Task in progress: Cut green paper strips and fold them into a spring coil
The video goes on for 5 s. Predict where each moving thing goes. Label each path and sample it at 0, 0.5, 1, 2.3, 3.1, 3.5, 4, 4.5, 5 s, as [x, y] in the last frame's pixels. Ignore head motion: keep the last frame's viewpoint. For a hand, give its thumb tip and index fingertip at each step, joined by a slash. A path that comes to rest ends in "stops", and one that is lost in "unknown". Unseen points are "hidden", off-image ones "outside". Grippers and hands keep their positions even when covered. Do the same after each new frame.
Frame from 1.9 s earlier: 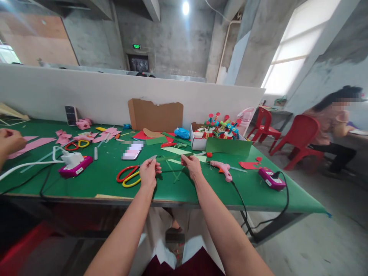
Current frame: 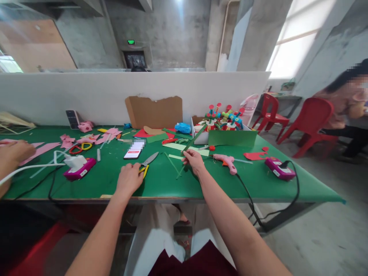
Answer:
red and yellow handled scissors: [143, 166] [144, 165] [168, 169] [172, 165] [171, 136] [172, 137] [177, 141] stops
dark green paper strip: [192, 141] [189, 143] [194, 138] [194, 138] [197, 124] [196, 125] [201, 123] stops
left hand: [142, 170]/[141, 167] [138, 175]/[140, 162] [163, 178]/[167, 169] [167, 174]/[169, 166] [170, 143]/[171, 135] [172, 142]/[172, 138] [175, 148]/[177, 145] stops
right hand: [181, 150]/[184, 154] [181, 153]/[185, 153] [182, 151]/[186, 150] [183, 150]/[187, 148] [185, 132]/[188, 135] [185, 135]/[189, 136] [189, 133]/[192, 135] stops

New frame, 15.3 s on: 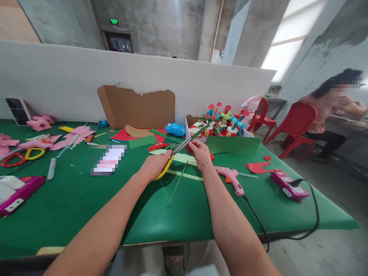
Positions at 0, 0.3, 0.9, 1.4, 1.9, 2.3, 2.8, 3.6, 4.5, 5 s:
red and yellow handled scissors: [171, 157] [172, 157] [171, 157] [158, 152] [132, 172] [128, 173] stops
dark green paper strip: [193, 138] [192, 138] [189, 140] [189, 142] [183, 142] [168, 155] [145, 143] [183, 160] [187, 157] [181, 164]
light green paper strip: [185, 176] [185, 176] [185, 176] [185, 176] [185, 176] [185, 176] [174, 170] [185, 155] [188, 157] [184, 158]
left hand: [167, 161]/[171, 156] [168, 161]/[171, 157] [167, 161]/[171, 156] [156, 154]/[155, 149] [133, 171]/[130, 171] [171, 141]/[175, 146] [150, 139]/[154, 145] [163, 149]/[163, 158] [181, 169]/[186, 166] [179, 169]/[179, 172]
right hand: [187, 142]/[189, 144] [187, 141]/[189, 143] [186, 142]/[188, 144] [187, 141]/[191, 144] [180, 145]/[182, 148] [165, 161]/[170, 163] [170, 173]/[171, 172] [180, 141]/[177, 147] [187, 142]/[186, 147] [183, 141]/[182, 148]

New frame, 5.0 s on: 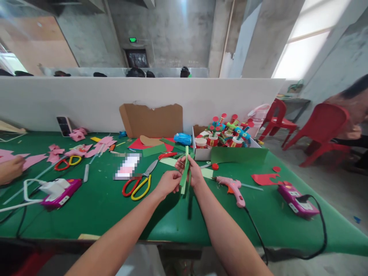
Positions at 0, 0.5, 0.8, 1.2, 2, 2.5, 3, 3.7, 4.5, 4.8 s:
dark green paper strip: [185, 173] [195, 170] [182, 172] [188, 182] [175, 148] [174, 172] [173, 181] [175, 184] [172, 184] [171, 186]
light green paper strip: [185, 170] [195, 166] [189, 166] [184, 168] [166, 167] [168, 178] [172, 181] [173, 185] [170, 183] [169, 185]
left hand: [183, 177]/[183, 181] [172, 255]/[183, 263] [167, 221]/[168, 230] [186, 155]/[187, 160] [168, 152]/[169, 155] [182, 160]/[181, 165] [182, 159]/[187, 169] [188, 164]/[184, 168] [186, 165]/[182, 168] [185, 165]/[181, 168]
right hand: [187, 153]/[185, 159] [198, 149]/[196, 156] [187, 152]/[185, 159] [179, 157]/[179, 163] [180, 161]/[182, 165] [177, 157]/[180, 160] [185, 158]/[187, 160] [183, 162]/[183, 166] [232, 189]/[239, 194] [237, 194]/[238, 195]

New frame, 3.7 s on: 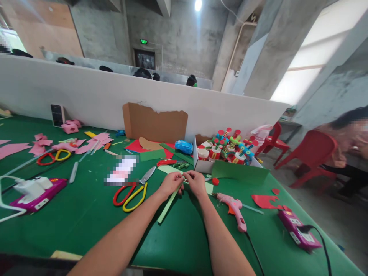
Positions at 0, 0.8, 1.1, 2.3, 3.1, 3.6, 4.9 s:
pink hot glue gun: [233, 208] [232, 207] [232, 206] [212, 176] [203, 180] stops
right hand: [184, 173]/[184, 178] [232, 210]/[239, 216] [237, 217]/[238, 217] [208, 182]/[209, 180] [200, 186]/[199, 179] stops

